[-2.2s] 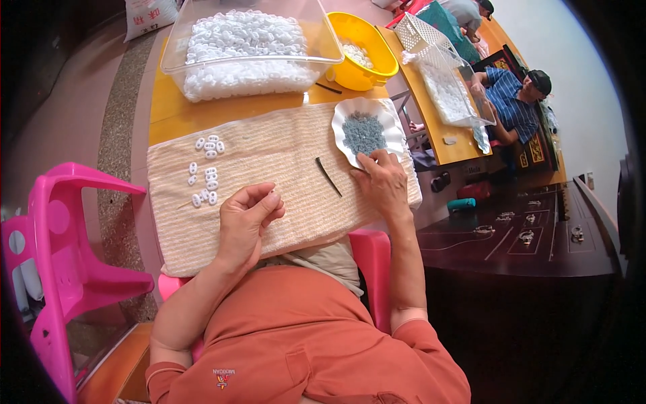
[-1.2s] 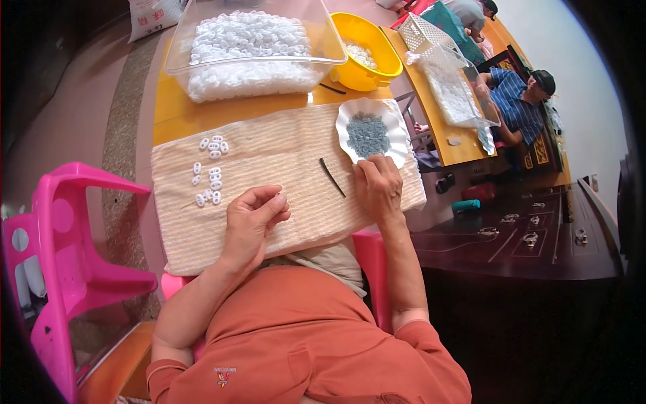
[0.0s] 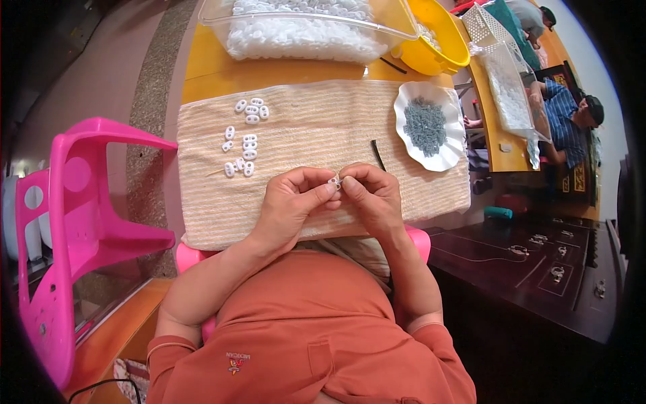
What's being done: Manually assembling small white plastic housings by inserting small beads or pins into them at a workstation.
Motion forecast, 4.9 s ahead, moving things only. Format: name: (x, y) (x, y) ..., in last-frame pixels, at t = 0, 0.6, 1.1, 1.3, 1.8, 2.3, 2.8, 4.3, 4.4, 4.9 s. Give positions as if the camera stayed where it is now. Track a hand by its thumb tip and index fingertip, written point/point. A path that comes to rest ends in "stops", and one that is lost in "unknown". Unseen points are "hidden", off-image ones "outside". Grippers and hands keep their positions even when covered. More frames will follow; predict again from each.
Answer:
right hand: (347, 180)/(342, 178) (344, 184)/(339, 183) (342, 186)/(336, 185) (344, 184)/(336, 184) (347, 182)/(340, 177) (346, 184)/(340, 188) (347, 183)/(339, 185) (375, 176)/(370, 165) (373, 175)/(368, 164) (352, 182)/(347, 177)

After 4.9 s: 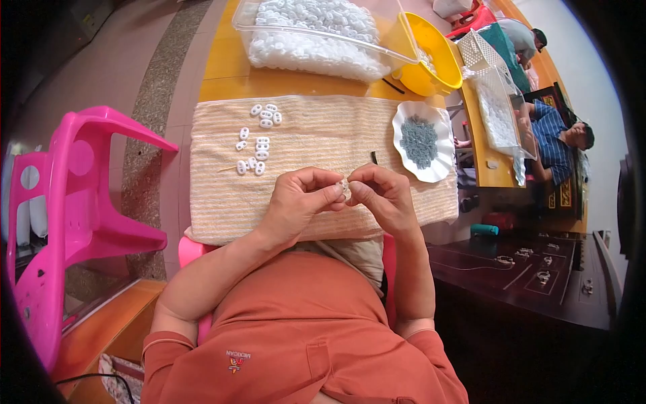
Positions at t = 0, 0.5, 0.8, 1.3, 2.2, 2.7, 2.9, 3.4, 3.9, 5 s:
small white plastic insert: (344, 188) (343, 187) (343, 185) hidden hidden (337, 181) (332, 177) (328, 173) (323, 167) (325, 172)
white oval plastic housing: (262, 140) (262, 140) (262, 140) (262, 140) (310, 130) (337, 125) (351, 141) (348, 155) (331, 164) (338, 164)
left hand: (337, 187)/(341, 179) (339, 190)/(342, 182) (338, 187)/(342, 180) (304, 184)/(311, 176) (341, 185)/(343, 181) (335, 183)/(336, 176) (330, 178)/(332, 173) (323, 175)/(326, 170) (319, 171)/(321, 163) (319, 173)/(320, 165)
right hand: (354, 186)/(350, 182) (361, 185)/(358, 184) (344, 347)/(345, 324) (284, 182)/(275, 166) (280, 141)/(275, 134) (339, 132)/(334, 117) (353, 147)/(350, 133) (351, 162)/(347, 146) (336, 172)/(330, 157) (340, 173)/(333, 158)

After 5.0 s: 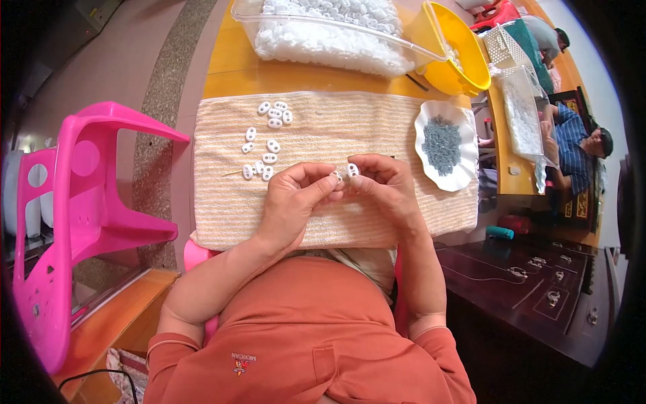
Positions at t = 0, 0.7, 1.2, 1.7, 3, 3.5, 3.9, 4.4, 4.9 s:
white oval plastic housing: (352, 171) (353, 171) (352, 172) (348, 174) (347, 179) (351, 182) (351, 183) (349, 192) (355, 190)
left hand: (331, 180)/(333, 170) (334, 182)/(337, 173) (334, 183)/(337, 174) (335, 183)/(338, 175) (338, 184)/(339, 177) (342, 187)/(342, 179) (342, 189)/(337, 181) (346, 195)/(334, 194) (343, 190)/(335, 190)
right hand: (354, 180)/(348, 162) (357, 180)/(349, 162) (355, 178)/(348, 162) (354, 181)/(345, 164) (352, 186)/(343, 170) (355, 191)/(347, 171) (355, 195)/(347, 173) (355, 203)/(345, 184) (353, 197)/(351, 185)

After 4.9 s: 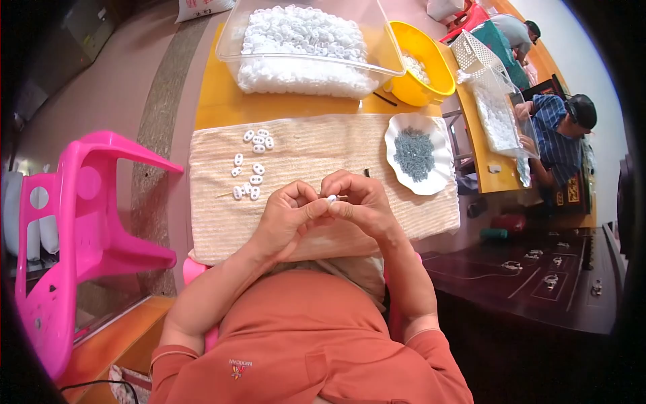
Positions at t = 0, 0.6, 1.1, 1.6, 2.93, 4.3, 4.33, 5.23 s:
white oval plastic housing: (332, 200) (426, 111) hidden hidden hidden hidden hidden hidden
small white plastic insert: (236, 172) (236, 172) (236, 172) (236, 172) (312, 174) (321, 193) stops
left hand: (321, 201)/(315, 202) (323, 200)/(320, 202) (326, 201)/(324, 203) (336, 212)/(330, 214) (306, 184)/(305, 178) (316, 196)/(317, 187) stops
right hand: (331, 207)/(328, 197) (429, 112)/(428, 104) (396, 103)/(395, 95) (290, 162)/(285, 153) (321, 176)/(317, 170) (395, 176)/(406, 162) (394, 175)/(405, 161) (393, 173)/(399, 164)

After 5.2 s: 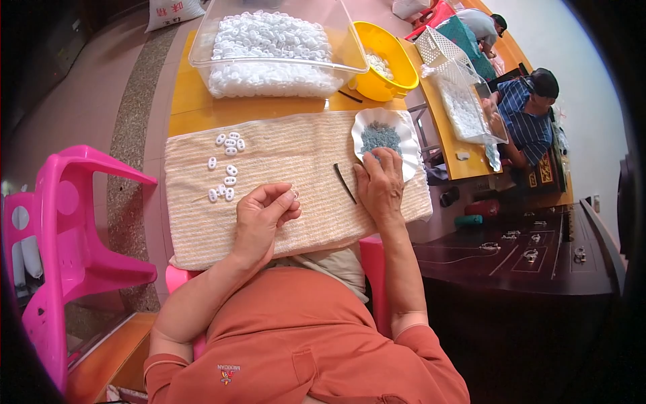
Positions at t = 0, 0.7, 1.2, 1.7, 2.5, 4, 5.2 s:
small white plastic insert: (295, 193) (295, 194) (297, 196) (302, 196) stops
left hand: (289, 194)/(290, 187) (291, 196)/(291, 190) (291, 198)/(292, 191) (292, 196)/(296, 191) (295, 198)/(298, 194) stops
right hand: (362, 166)/(367, 156) (359, 161)/(362, 153) (359, 165)/(361, 161) (310, 193)/(306, 189) (308, 197)/(303, 195) (311, 198)/(306, 201) (318, 190)/(307, 196)

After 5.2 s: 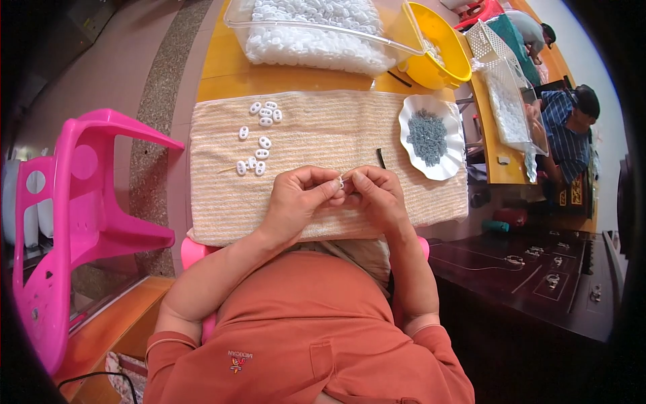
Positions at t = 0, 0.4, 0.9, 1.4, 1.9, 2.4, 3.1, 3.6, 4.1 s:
small white plastic insert: (340, 183) (345, 182) (360, 203) (358, 201) (356, 193) (356, 194) (339, 180) (329, 167) (327, 167)
white oval plastic housing: (262, 154) (262, 154) (262, 154) (268, 154) (285, 148) (296, 151) hidden hidden (332, 174)
left hand: (335, 183)/(338, 177) (338, 184)/(342, 176) (353, 209)/(358, 198) (351, 201)/(357, 190) (350, 200)/(354, 190) (351, 200)/(354, 192) (334, 183)/(338, 173) (320, 171)/(323, 162) (319, 171)/(320, 162)
right hand: (358, 175)/(345, 180) (361, 173)/(350, 172) (305, 172)/(298, 159) (281, 159)/(275, 151) (299, 164)/(292, 149) (311, 162)/(307, 150) (325, 160)/(323, 150) (335, 181)/(327, 169) (335, 185)/(326, 170)

